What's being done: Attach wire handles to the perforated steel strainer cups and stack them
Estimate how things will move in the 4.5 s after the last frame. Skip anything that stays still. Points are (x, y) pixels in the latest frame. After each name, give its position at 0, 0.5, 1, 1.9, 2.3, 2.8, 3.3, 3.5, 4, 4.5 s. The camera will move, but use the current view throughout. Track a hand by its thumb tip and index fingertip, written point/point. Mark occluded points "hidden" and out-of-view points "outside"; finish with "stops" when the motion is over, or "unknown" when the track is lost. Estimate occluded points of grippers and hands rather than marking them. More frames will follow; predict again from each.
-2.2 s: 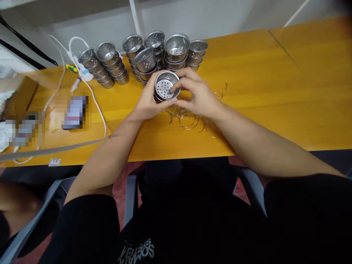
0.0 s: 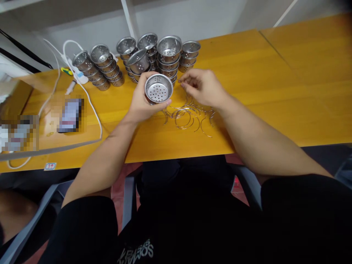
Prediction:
perforated steel strainer cup: (158, 89) (173, 97) (172, 97) (170, 95) (171, 96) (171, 98) (169, 97) (168, 96) (167, 92) (166, 92)
curved wire handle: (181, 83) (184, 76) (183, 77) (177, 88) (176, 88) (175, 91) (173, 94) (173, 93) (174, 88) (172, 90)
left hand: (174, 101)/(162, 75) (186, 110)/(175, 84) unknown
right hand: (173, 88)/(177, 86) (175, 78)/(179, 76) (175, 78)/(179, 79) (168, 93)/(176, 92) (166, 92)/(175, 91) (166, 91)/(176, 91) (169, 103)/(177, 95) (163, 105)/(177, 95) (168, 92)/(173, 90) (172, 104)/(170, 98)

